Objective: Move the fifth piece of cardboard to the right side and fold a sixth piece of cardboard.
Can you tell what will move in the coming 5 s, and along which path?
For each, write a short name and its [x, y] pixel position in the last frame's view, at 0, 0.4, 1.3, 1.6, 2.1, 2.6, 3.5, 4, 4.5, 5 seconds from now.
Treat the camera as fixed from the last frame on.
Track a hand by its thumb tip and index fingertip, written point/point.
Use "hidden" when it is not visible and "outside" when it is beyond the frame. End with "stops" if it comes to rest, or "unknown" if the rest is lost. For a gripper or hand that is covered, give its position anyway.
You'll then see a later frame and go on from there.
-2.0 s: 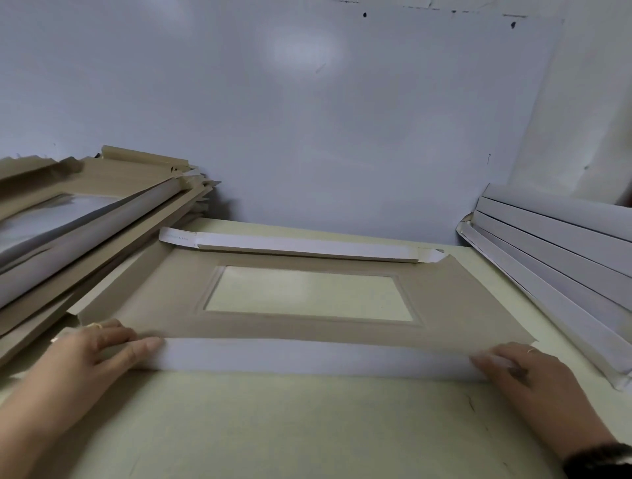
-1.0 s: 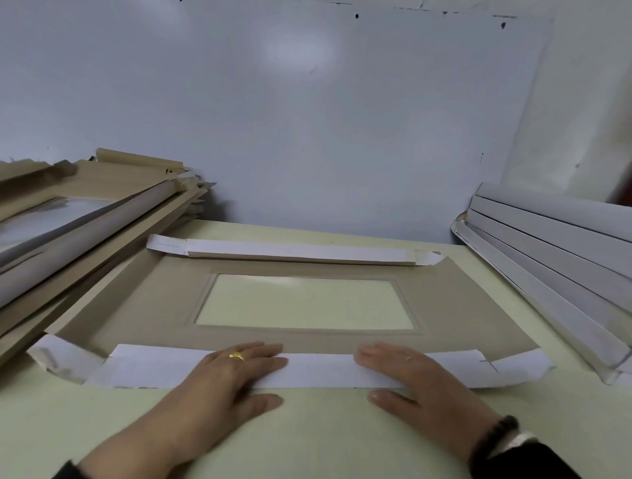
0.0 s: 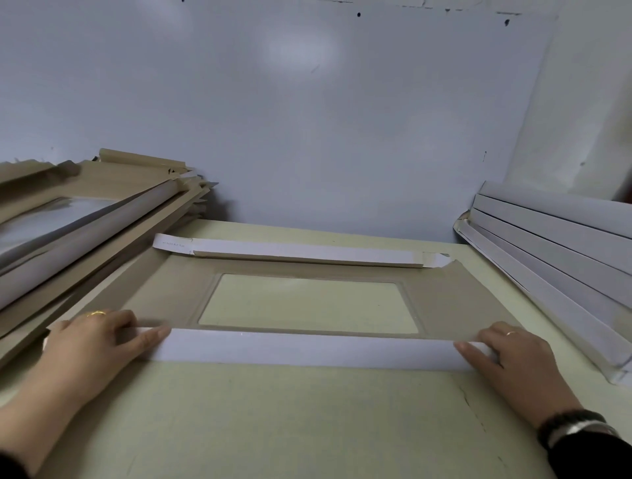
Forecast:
windowed cardboard box lid: [308, 304] [308, 305] [309, 305] [319, 300] [314, 290] [303, 283] [322, 281] stops
left hand: [173, 326]/[128, 349] [164, 331]/[153, 318] [214, 325]/[200, 300] [208, 312]/[192, 285] [306, 376]/[329, 350] [259, 330]/[287, 296] [338, 441]/[355, 373] [278, 391]/[304, 392] [262, 360]/[292, 335] [325, 388]/[327, 340]
right hand: [464, 349]/[483, 364] [456, 341]/[457, 323] [444, 350]/[435, 323] [450, 353]/[472, 365] [367, 367]/[357, 365] [409, 455]/[366, 398] [334, 435]/[320, 385] [384, 388]/[381, 396] [385, 364]/[370, 342] [339, 386]/[330, 341]

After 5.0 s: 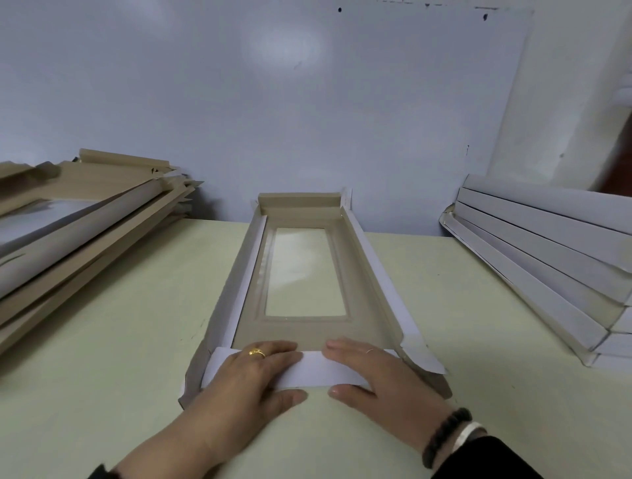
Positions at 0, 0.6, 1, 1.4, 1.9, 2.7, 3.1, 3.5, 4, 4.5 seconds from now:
left hand: [309, 381]/[312, 334] [261, 336]/[255, 350] [308, 347]/[304, 310] [286, 341]/[279, 301] [281, 344]/[277, 349] [190, 323]/[219, 333] [160, 370]/[197, 367] [220, 337]/[220, 359] [217, 329]/[242, 311] [207, 331]/[232, 309]
right hand: [324, 379]/[315, 335] [369, 340]/[366, 359] [357, 323]/[346, 309] [343, 339]/[335, 306] [354, 367]/[364, 363] [357, 410]/[344, 399] [298, 456]/[332, 408] [305, 394]/[340, 406] [446, 366]/[405, 351] [422, 354]/[415, 363]

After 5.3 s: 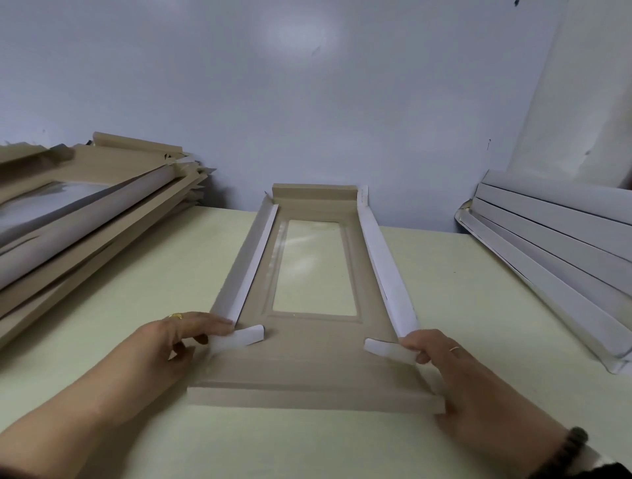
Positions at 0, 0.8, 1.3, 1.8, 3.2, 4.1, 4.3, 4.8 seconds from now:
left hand: [192, 346]/[243, 323] [222, 333]/[222, 341] [227, 332]/[246, 314] [243, 348]/[255, 336] [324, 367]/[313, 374] [277, 350]/[238, 345] [263, 359]/[231, 347] [258, 368]/[226, 363]
right hand: [439, 397]/[395, 354] [396, 339]/[410, 319] [399, 335]/[413, 328] [386, 353]/[389, 342] [372, 371]/[412, 373] [393, 368]/[408, 367] stops

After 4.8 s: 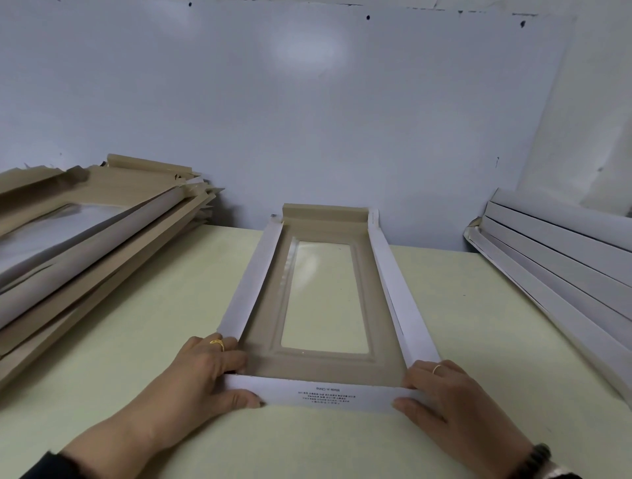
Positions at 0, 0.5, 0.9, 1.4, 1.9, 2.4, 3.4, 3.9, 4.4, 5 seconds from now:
windowed cardboard box lid: [325, 297] [324, 298] [326, 302] [328, 309] [327, 307] [292, 302] [298, 293] [333, 291] [335, 291] [330, 291]
left hand: [263, 404]/[232, 398] [257, 398]/[240, 393] [209, 389]/[236, 374] [318, 452]/[304, 446] [158, 371]/[179, 366] [308, 419]/[335, 377] [245, 350]/[254, 363] [348, 404]/[345, 392] [291, 450]/[312, 384] [257, 350]/[284, 344]
right hand: [400, 405]/[413, 404] [399, 409]/[415, 411] [444, 400]/[397, 371] [323, 411]/[334, 415] [448, 377]/[453, 378] [323, 418]/[337, 398] [463, 445]/[415, 393] [346, 444]/[331, 429] [390, 443]/[372, 390] [382, 369]/[397, 378]

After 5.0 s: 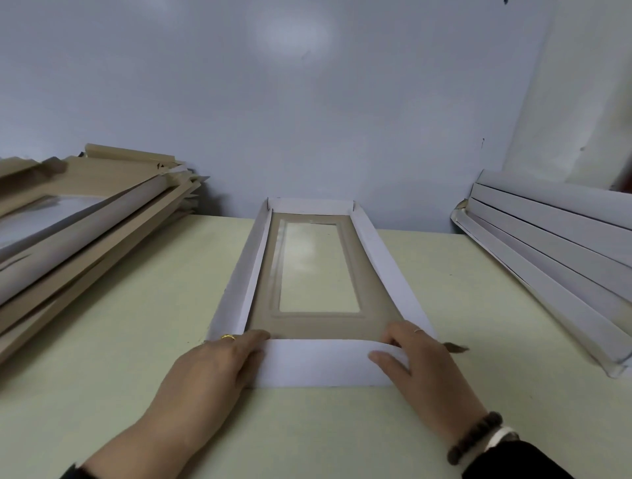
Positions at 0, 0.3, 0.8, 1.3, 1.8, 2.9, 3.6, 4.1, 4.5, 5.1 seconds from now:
left hand: [244, 332]/[272, 326] [266, 367]/[277, 374] [298, 369]/[302, 333] [269, 321]/[282, 320] [316, 347]/[307, 303] [292, 343]/[295, 320] [214, 330]/[238, 338] [209, 355]/[221, 350] [225, 328]/[232, 348] [217, 330]/[247, 330]
right hand: [369, 346]/[384, 353] [374, 379]/[361, 365] [363, 375]/[359, 352] [369, 328]/[353, 316] [353, 350]/[334, 323] [325, 365]/[337, 336] [345, 427]/[355, 392] [318, 423]/[352, 398] [315, 416]/[344, 398] [438, 364]/[399, 357]

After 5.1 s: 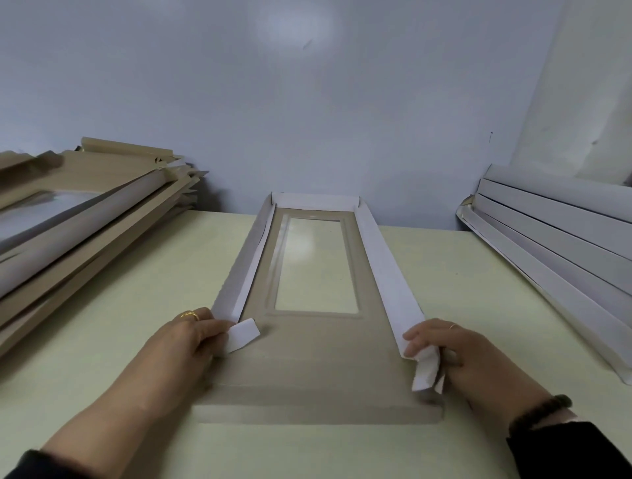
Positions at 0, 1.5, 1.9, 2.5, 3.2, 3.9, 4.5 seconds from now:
windowed cardboard box lid: [316, 270] [312, 269] [309, 266] [308, 268] [313, 269] [307, 278] [307, 279]
left hand: [214, 331]/[245, 332] [182, 353]/[242, 329] [205, 343]/[224, 342] [228, 332]/[226, 310] [263, 366]/[251, 364] [313, 381]/[296, 390] [313, 383]/[293, 392]
right hand: [443, 368]/[403, 361] [404, 382]/[403, 348] [405, 343]/[411, 314] [403, 352]/[408, 331] [384, 359]/[407, 360] [355, 354]/[354, 358] [361, 388]/[397, 380]

